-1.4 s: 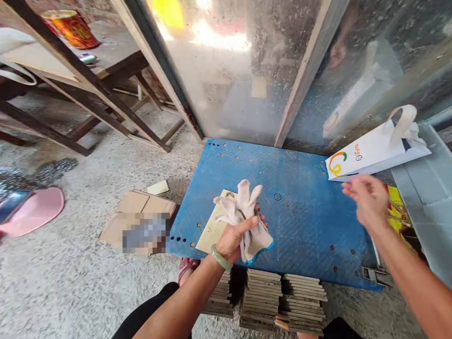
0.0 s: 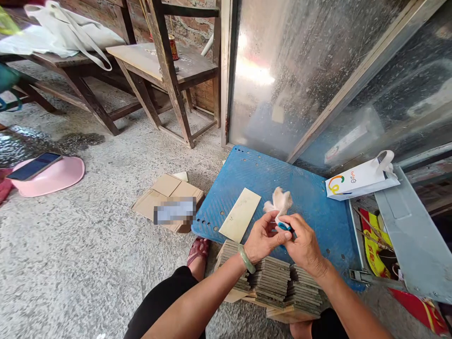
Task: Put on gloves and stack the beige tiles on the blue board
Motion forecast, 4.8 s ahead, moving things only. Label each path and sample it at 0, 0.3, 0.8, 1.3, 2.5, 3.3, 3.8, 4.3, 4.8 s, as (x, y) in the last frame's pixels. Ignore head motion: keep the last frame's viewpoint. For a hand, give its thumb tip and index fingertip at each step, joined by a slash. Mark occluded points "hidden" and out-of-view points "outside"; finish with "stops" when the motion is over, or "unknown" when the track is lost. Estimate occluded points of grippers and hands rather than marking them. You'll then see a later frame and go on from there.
white work glove with blue cuff: (281, 207) (282, 213) (306, 221) (288, 232) hidden (295, 241) (304, 232) (314, 234) (320, 235)
white work glove with blue cuff: (273, 209) (273, 211) (268, 217) (285, 257) hidden hidden hidden hidden hidden
left hand: (293, 235)/(286, 217) (291, 232)/(287, 214) (267, 210)/(269, 214) (301, 244)/(291, 241) (307, 245)/(300, 253) (315, 269)/(307, 276) (305, 255)/(300, 256) (310, 262)/(308, 265) (316, 269)/(317, 272)
right hand: (283, 228)/(277, 222) (288, 236)/(286, 224) (325, 212)/(323, 210) (297, 230)/(296, 227) (301, 254)/(296, 257) unknown

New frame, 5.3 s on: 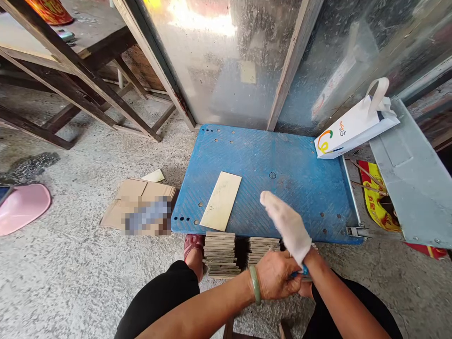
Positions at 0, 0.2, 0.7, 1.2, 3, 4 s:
white work glove with blue cuff: (287, 226) (280, 224) (287, 224) (273, 232) (274, 229) (259, 201)
white work glove with blue cuff: hidden hidden (257, 246) (239, 231) hidden (266, 236)
left hand: (296, 279)/(298, 277) (292, 271)/(300, 267) (259, 204)/(267, 217) (244, 194)/(244, 203) (266, 227)/(268, 226) (258, 203)/(258, 211)
right hand: (271, 205)/(261, 194) (249, 226)/(253, 197) (261, 221)/(256, 204) (247, 222)/(236, 207) (258, 241)/(254, 220) (266, 226)/(268, 208)

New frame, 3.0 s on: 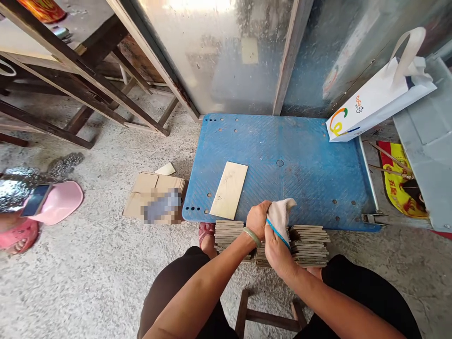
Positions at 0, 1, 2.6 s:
white work glove with blue cuff: (280, 217) (263, 190) (265, 204)
left hand: (272, 215)/(274, 214) (261, 192)/(262, 200) (272, 214)/(271, 205)
right hand: (263, 229)/(259, 208) (271, 215)/(273, 196) (266, 226)/(263, 233)

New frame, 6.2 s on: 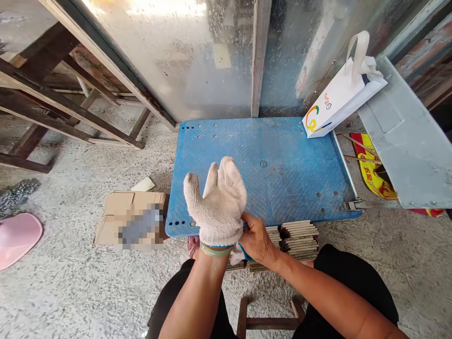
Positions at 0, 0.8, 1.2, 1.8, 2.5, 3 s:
white work glove with blue cuff: (218, 204) (211, 210) (207, 214) (225, 220) (218, 227) (213, 232)
white work glove with blue cuff: (237, 254) (236, 251) (235, 248) (226, 281) (263, 217) (263, 216)
left hand: (193, 174)/(214, 165) (184, 179)/(210, 168) (204, 180)/(209, 181) (235, 186)/(237, 190) unknown
right hand: (228, 227)/(228, 229) (222, 266)/(224, 274) (224, 259)/(226, 249) (222, 269)/(216, 275) (262, 205)/(261, 197) (274, 200)/(272, 199)

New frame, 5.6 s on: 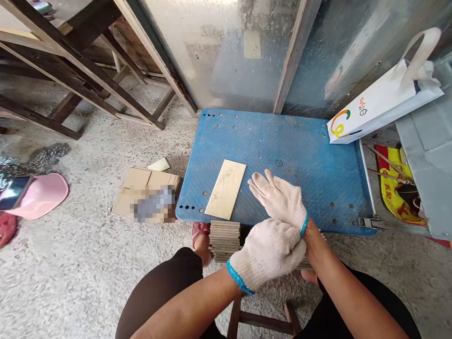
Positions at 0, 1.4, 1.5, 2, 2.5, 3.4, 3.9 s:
white work glove with blue cuff: (267, 254) (279, 255) (279, 255) (281, 264) (287, 292) (280, 255) (280, 252)
white work glove with blue cuff: (280, 201) (297, 197) (301, 196) (303, 204) (301, 223) (334, 212) (330, 214)
left hand: (300, 243)/(290, 249) (318, 253)/(306, 256) (319, 255)/(307, 257) (322, 265)/(312, 269) (340, 317)/(325, 305) (335, 273)/(313, 245) (316, 242)/(312, 241)
right hand: (264, 196)/(246, 185) (303, 170)/(280, 168) (297, 169)/(276, 166) (292, 184)/(274, 178) (278, 201)/(267, 182) (368, 176)/(337, 167) (348, 178)/(329, 168)

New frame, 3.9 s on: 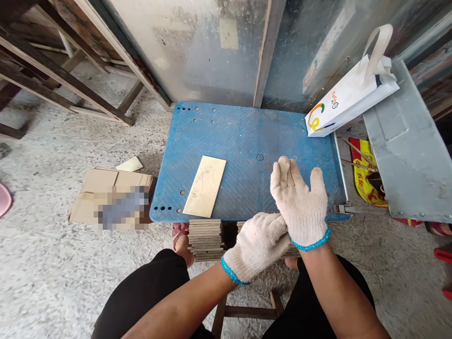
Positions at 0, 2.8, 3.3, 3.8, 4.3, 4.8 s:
white work glove with blue cuff: (256, 246) (167, 275) (151, 234) (153, 238) (187, 239) (171, 246)
white work glove with blue cuff: (301, 204) (265, 276) (227, 238) (231, 295) (230, 303) (236, 283)
speckled beige tile: hidden (217, 257) (217, 257) (217, 257) (215, 265) (213, 275)
left hand: (289, 232)/(287, 232) (191, 286)/(191, 272) (171, 226)/(176, 214) (169, 231)/(172, 220) (199, 238)/(201, 229) (188, 245)/(193, 234)
right hand: (317, 168)/(299, 159) (237, 256)/(238, 258) (205, 232)/(206, 224) (214, 284)/(211, 266) (214, 289)/(210, 280) (210, 278)/(211, 281)

